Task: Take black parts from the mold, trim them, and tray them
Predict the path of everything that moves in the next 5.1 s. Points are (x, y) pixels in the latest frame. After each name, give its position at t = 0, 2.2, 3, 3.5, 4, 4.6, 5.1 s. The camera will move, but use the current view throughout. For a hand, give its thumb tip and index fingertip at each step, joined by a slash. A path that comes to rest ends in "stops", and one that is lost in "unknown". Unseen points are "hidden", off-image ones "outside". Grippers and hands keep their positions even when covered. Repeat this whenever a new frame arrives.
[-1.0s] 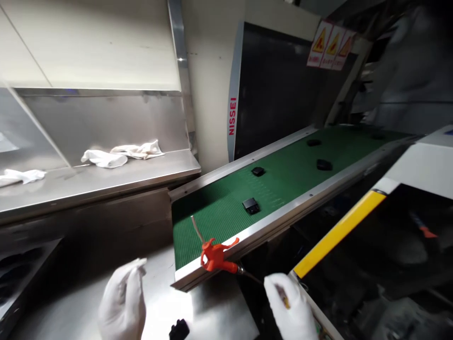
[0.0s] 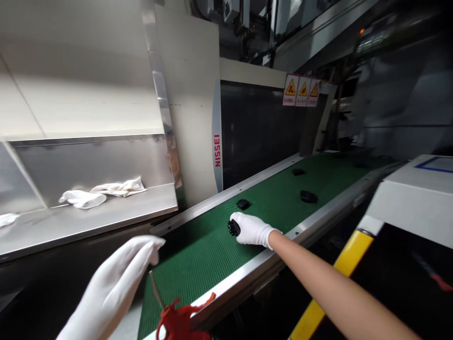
black molded plastic part: (234, 228) hidden outside outside outside outside outside
black molded plastic part: (243, 204) outside outside outside outside outside outside
right hand: (241, 237)/(234, 228) outside outside outside outside outside outside

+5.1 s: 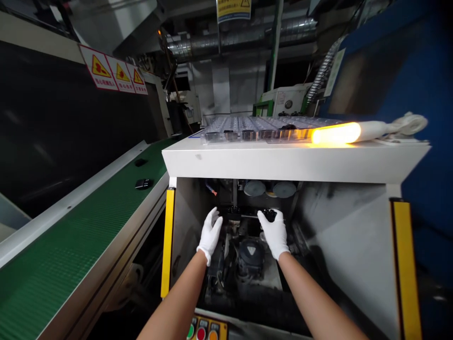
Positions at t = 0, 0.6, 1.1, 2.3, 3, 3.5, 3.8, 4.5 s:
black molded plastic part: (224, 212) (236, 211) (238, 216) (235, 216) (237, 214) (234, 216) (242, 220) (242, 220)
left hand: (223, 218)/(218, 209) (243, 210)/(236, 208) (205, 265)/(205, 259) (228, 211)/(229, 210) (231, 212)/(232, 210) (226, 216)/(228, 215) (198, 281)/(202, 280) outside
right hand: (259, 212)/(268, 211) (261, 212)/(269, 212) (260, 215)/(271, 213) (239, 214)/(238, 211) (239, 213)/(238, 208) (239, 213)/(238, 209) (267, 238)/(269, 231) (273, 224)/(276, 216)

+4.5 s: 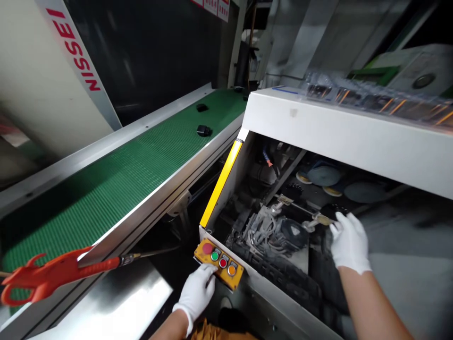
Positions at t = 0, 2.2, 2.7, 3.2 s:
left hand: (214, 276)/(221, 269) outside outside outside

